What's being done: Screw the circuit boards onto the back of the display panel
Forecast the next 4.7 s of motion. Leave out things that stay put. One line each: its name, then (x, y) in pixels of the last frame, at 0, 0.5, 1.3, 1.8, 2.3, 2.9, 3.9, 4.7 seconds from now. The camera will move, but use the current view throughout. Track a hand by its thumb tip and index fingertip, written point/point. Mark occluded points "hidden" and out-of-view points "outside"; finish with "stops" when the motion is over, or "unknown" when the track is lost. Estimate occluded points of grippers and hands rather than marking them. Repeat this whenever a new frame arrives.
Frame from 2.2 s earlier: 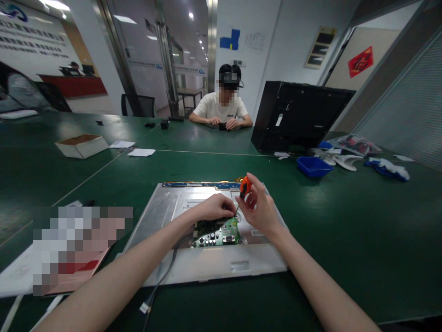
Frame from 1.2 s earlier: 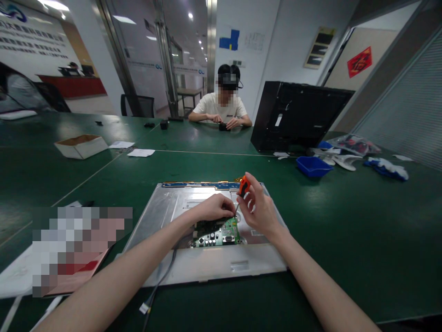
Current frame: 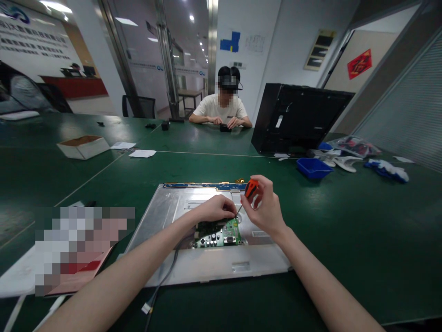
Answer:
right hand: (243, 197)/(250, 179) (236, 183)/(248, 188) (232, 189)/(242, 189) (234, 195)/(243, 191) (237, 196)/(242, 189) (234, 192)/(243, 188) (242, 199)/(236, 195) (240, 185)/(235, 179)

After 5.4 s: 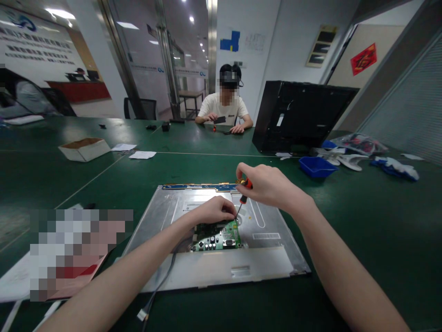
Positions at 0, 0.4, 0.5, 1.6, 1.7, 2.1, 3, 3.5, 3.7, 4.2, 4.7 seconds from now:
right hand: (240, 186)/(241, 179) (244, 193)/(237, 184) (245, 197)/(236, 191) (239, 196)/(231, 186) (240, 197)/(232, 190) (228, 187)/(240, 188) (230, 193)/(240, 183) (238, 193)/(239, 187) (242, 199)/(240, 190) (237, 190)/(243, 189) (232, 190)/(242, 188)

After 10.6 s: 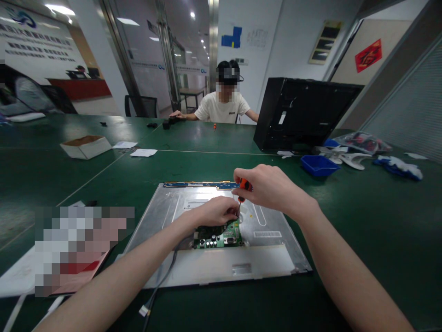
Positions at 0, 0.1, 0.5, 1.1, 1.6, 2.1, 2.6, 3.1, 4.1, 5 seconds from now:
orange and black screwdriver: (242, 196) (243, 196) (243, 195) (243, 194) (242, 195) (241, 195) (241, 195) (241, 194) (251, 186) (253, 185)
left hand: (233, 217)/(236, 219) (233, 217)/(236, 218) (234, 217)/(236, 218) (233, 218)/(236, 218) (233, 217)/(237, 218) (233, 217)/(237, 218) (233, 217)/(236, 218) (233, 217)/(236, 218) (211, 193)/(210, 193) (237, 233)/(242, 236)
right hand: (237, 192)/(240, 184) (237, 190)/(240, 184) (240, 189)/(240, 183) (235, 191)/(243, 184) (238, 190)/(239, 183) (238, 191)/(240, 183) (241, 192)/(238, 186) (238, 190)/(240, 183) (248, 181)/(253, 176) (250, 181)/(254, 175)

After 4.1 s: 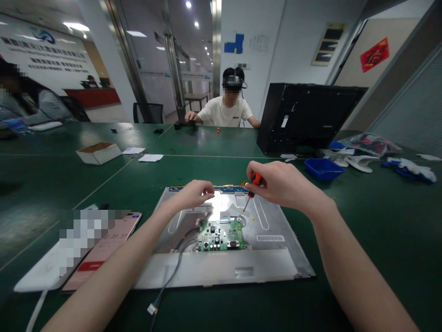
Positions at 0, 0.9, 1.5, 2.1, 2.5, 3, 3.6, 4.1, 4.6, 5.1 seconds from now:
orange and black screwdriver: (252, 191) (254, 190) (253, 191) (252, 192) (258, 198) (263, 208) (262, 210) (262, 210) (258, 217) (253, 223)
left hand: (215, 197)/(213, 197) (239, 236)/(245, 239) (244, 240)/(245, 244) (244, 246)/(246, 247) (244, 245)/(245, 248) (243, 245)/(245, 249) (242, 246)/(245, 249) (243, 246)/(246, 249) (241, 247)/(246, 249) (239, 248)/(246, 243)
right hand: (249, 186)/(254, 181) (252, 186)/(255, 180) (250, 188)/(253, 180) (249, 189)/(251, 181) (256, 197)/(256, 187) (260, 210)/(257, 199) (259, 211)/(255, 200) (259, 213)/(253, 201) (257, 221)/(251, 211) (254, 226)/(253, 223)

